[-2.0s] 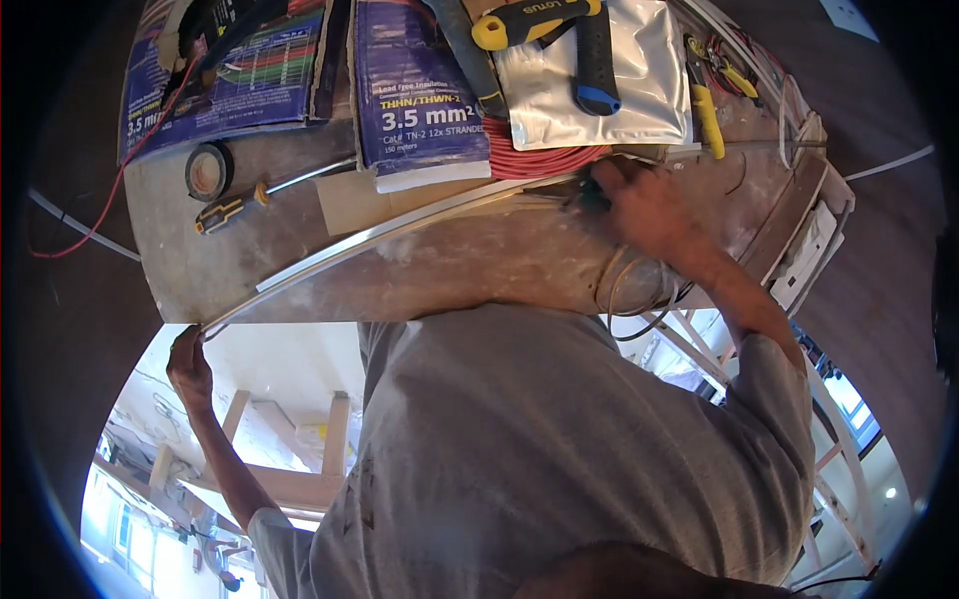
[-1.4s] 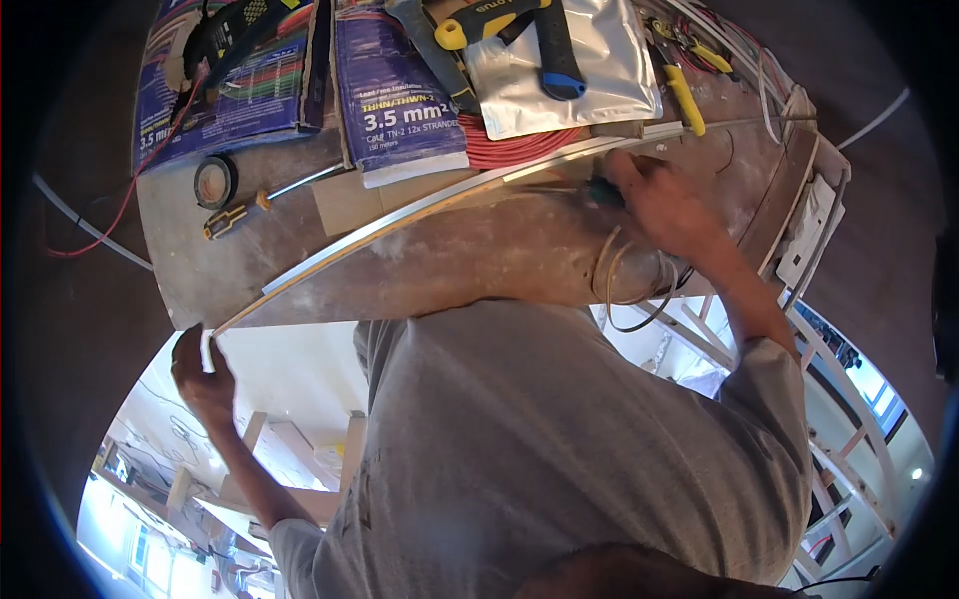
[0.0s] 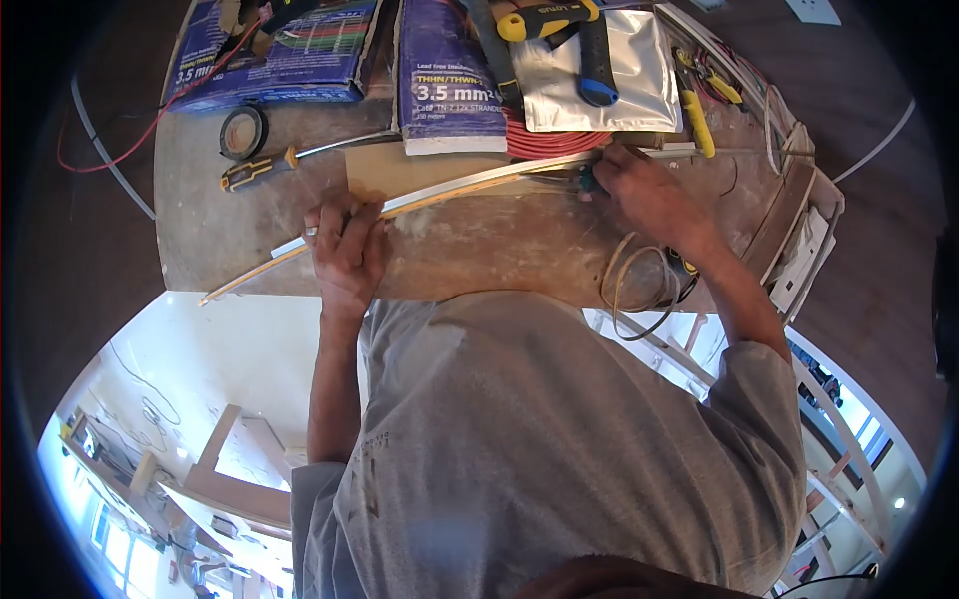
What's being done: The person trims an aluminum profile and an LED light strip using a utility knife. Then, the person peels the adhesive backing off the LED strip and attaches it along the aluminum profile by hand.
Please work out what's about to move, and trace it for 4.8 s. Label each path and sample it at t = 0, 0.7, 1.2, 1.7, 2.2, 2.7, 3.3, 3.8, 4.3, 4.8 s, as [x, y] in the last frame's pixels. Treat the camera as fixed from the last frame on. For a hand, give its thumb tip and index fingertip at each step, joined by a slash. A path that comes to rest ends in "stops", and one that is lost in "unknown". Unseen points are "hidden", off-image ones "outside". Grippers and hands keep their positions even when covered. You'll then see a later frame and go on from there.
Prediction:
long aluminum profile with yellow LED strip: [405, 208] [392, 212] [344, 228] [333, 232] stops
left hand: [380, 223]/[380, 198] [381, 222]/[378, 200] [242, 299]/[227, 291] [202, 305]/[196, 294] [202, 305]/[199, 297] stops
right hand: [588, 196]/[603, 174] [576, 199]/[599, 155] [584, 182]/[594, 136] [580, 180]/[588, 138] [583, 180]/[589, 140] [588, 177]/[593, 142] [594, 177]/[594, 142] stops

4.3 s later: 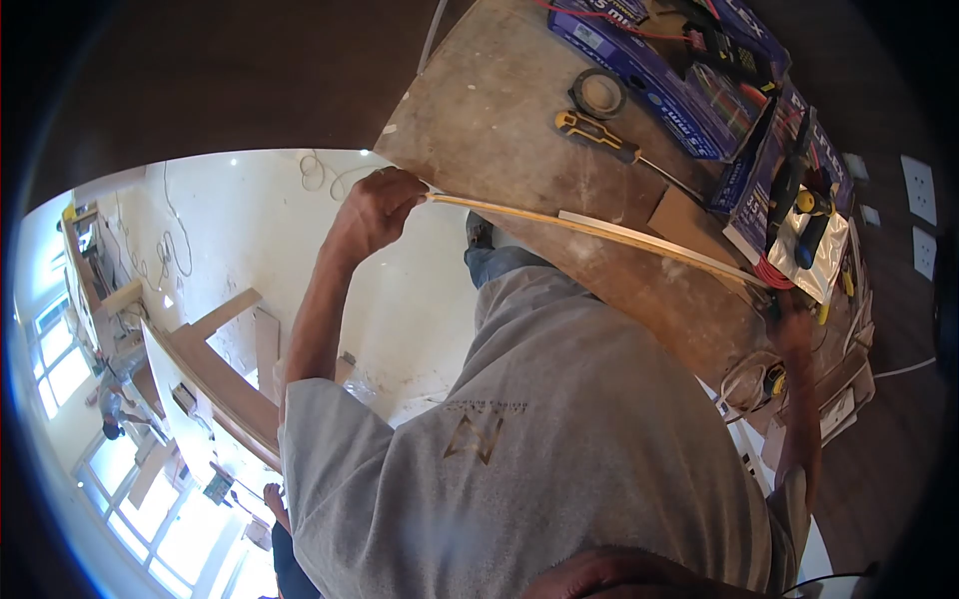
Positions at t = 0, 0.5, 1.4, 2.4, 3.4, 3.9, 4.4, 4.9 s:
long aluminum profile with yellow LED strip: [607, 234] [614, 235] [604, 236] [605, 237] [565, 219] [534, 220] [547, 222] [556, 230]
flexible yellow LED strip with wire leads: hidden hidden hidden hidden [395, 182] [360, 220] [351, 248] [415, 248]
left hand: [415, 195]/[421, 188] [423, 202]/[427, 191] [421, 205]/[427, 197] [414, 204]/[422, 194] [389, 178]/[388, 167] [347, 200]/[371, 206] [373, 254]/[416, 290] [496, 300]/[484, 307]

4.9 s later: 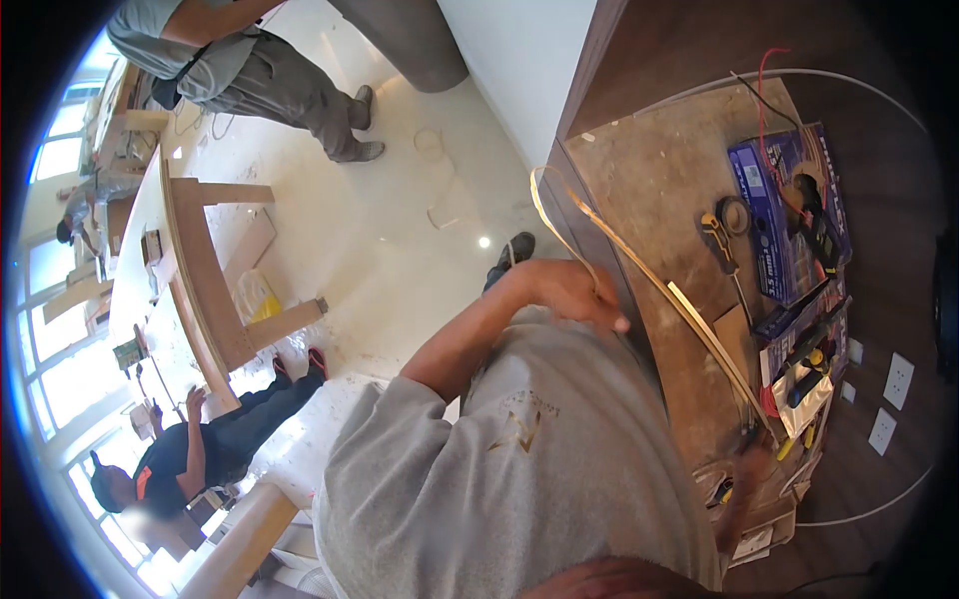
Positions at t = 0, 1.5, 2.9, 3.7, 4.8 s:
flexible yellow LED strip with wire leads: [566, 244] [473, 137] [277, 112] [267, 294] [308, 134]
left hand: [621, 322]/[591, 323] [417, 195]/[443, 187] [278, 126]/[298, 123] [410, 209]/[418, 207] [319, 96]/[363, 101]
right hand: [746, 428]/[760, 419] [341, 153]/[353, 154] [561, 304]/[556, 313] unknown

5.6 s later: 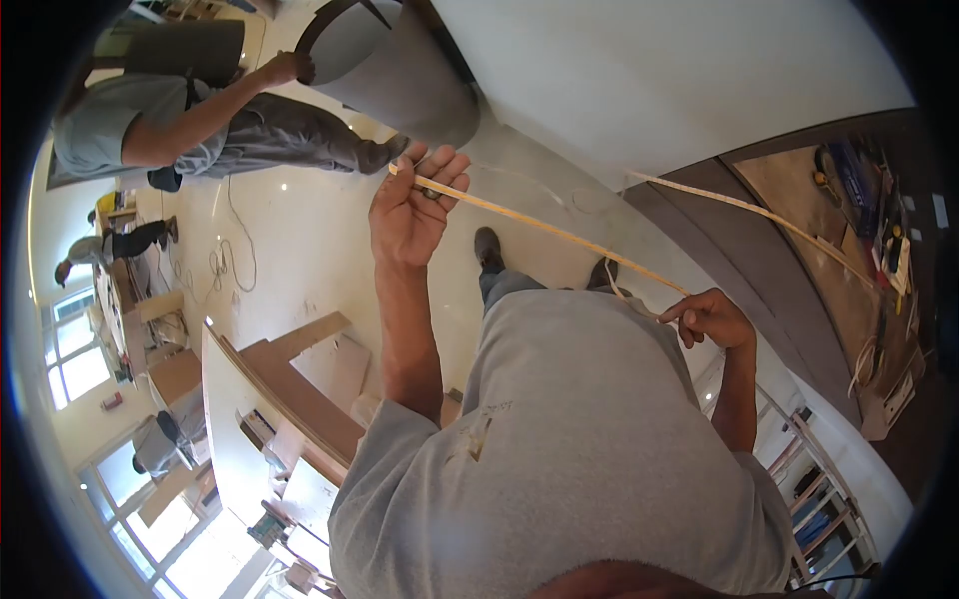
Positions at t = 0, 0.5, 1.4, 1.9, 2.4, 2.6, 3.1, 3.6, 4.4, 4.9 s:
flexible yellow LED strip with wire leads: [554, 231] [534, 200] [502, 202] [538, 196] [509, 208] [532, 249] [447, 231] [453, 146] [426, 179] [422, 166]
left hand: [395, 158]/[419, 144] [362, 173]/[379, 157] [324, 185]/[333, 152] [375, 200]/[385, 154] [575, 223]/[590, 226] [583, 257]/[593, 259] [313, 167]/[327, 165] [516, 170]/[524, 171] [499, 187]/[472, 182] [547, 185]/[512, 185]
right hand: [682, 315]/[665, 318] [684, 282]/[676, 289] [687, 262]/[678, 267] [689, 263]/[679, 267] [607, 297]/[615, 300] [586, 310]/[585, 306] [671, 304]/[669, 299] [648, 306]/[647, 301] [688, 325]/[688, 309] [718, 294]/[716, 283]

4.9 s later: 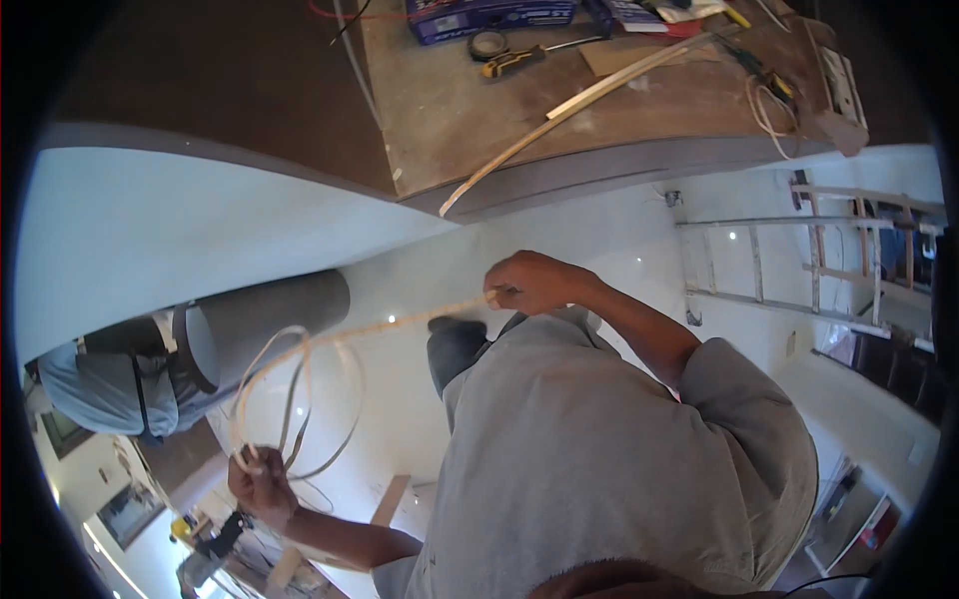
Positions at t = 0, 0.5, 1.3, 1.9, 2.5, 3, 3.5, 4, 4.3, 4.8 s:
long aluminum profile with yellow LED strip: [562, 118] [562, 118] [562, 118] [562, 118] [562, 118] [585, 107] [584, 116] stops
flexible yellow LED strip with wire leads: [300, 389] [377, 293] [385, 258] [388, 279] stops
left hand: [254, 458]/[259, 456] [329, 311]/[326, 299] [331, 278]/[332, 275] [439, 281]/[434, 271] [485, 194]/[491, 194] [454, 202]/[461, 204] [455, 198]/[447, 183] [453, 197]/[451, 185] [454, 195]/[452, 186] [448, 200]/[442, 192]
right hand: [496, 303]/[491, 292] [420, 271]/[426, 262] [601, 319]/[604, 318] [582, 231]/[580, 230] [574, 139]/[557, 128] [528, 169]/[507, 157] [474, 189]/[461, 178] stops

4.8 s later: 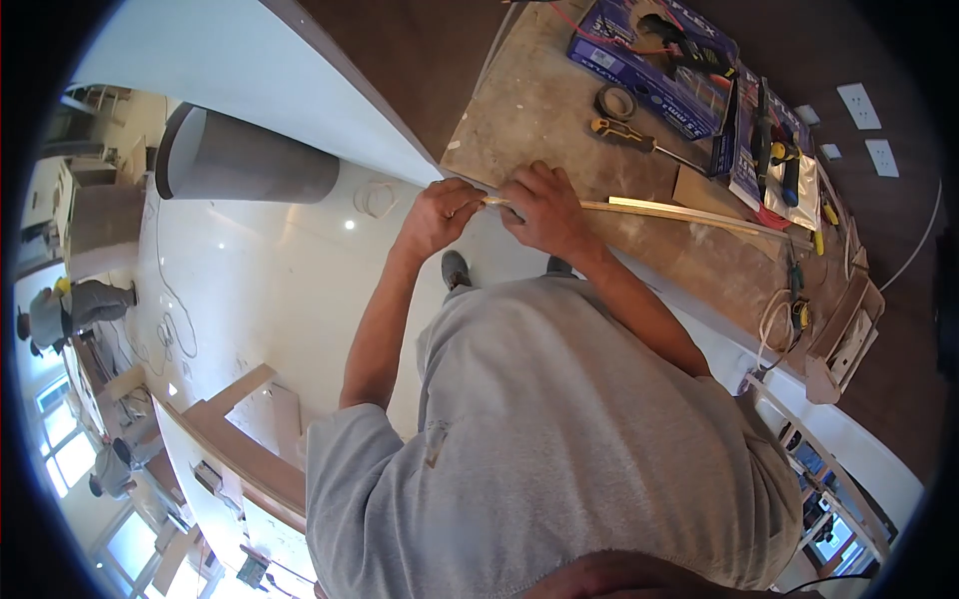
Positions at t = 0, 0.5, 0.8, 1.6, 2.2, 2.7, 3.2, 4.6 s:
left hand: [479, 201]/[480, 192] [477, 201]/[481, 193] [475, 202]/[480, 195] [461, 206]/[466, 196] [463, 205]/[466, 195] [462, 201]/[465, 195] [457, 205]/[459, 195] [452, 204]/[457, 196]
right hand: [507, 207]/[507, 192] [502, 203]/[506, 196] [502, 203]/[503, 195] [486, 205]/[488, 197] [486, 204]/[489, 196] [484, 203]/[487, 195] [483, 204]/[486, 196] [474, 207]/[476, 197]

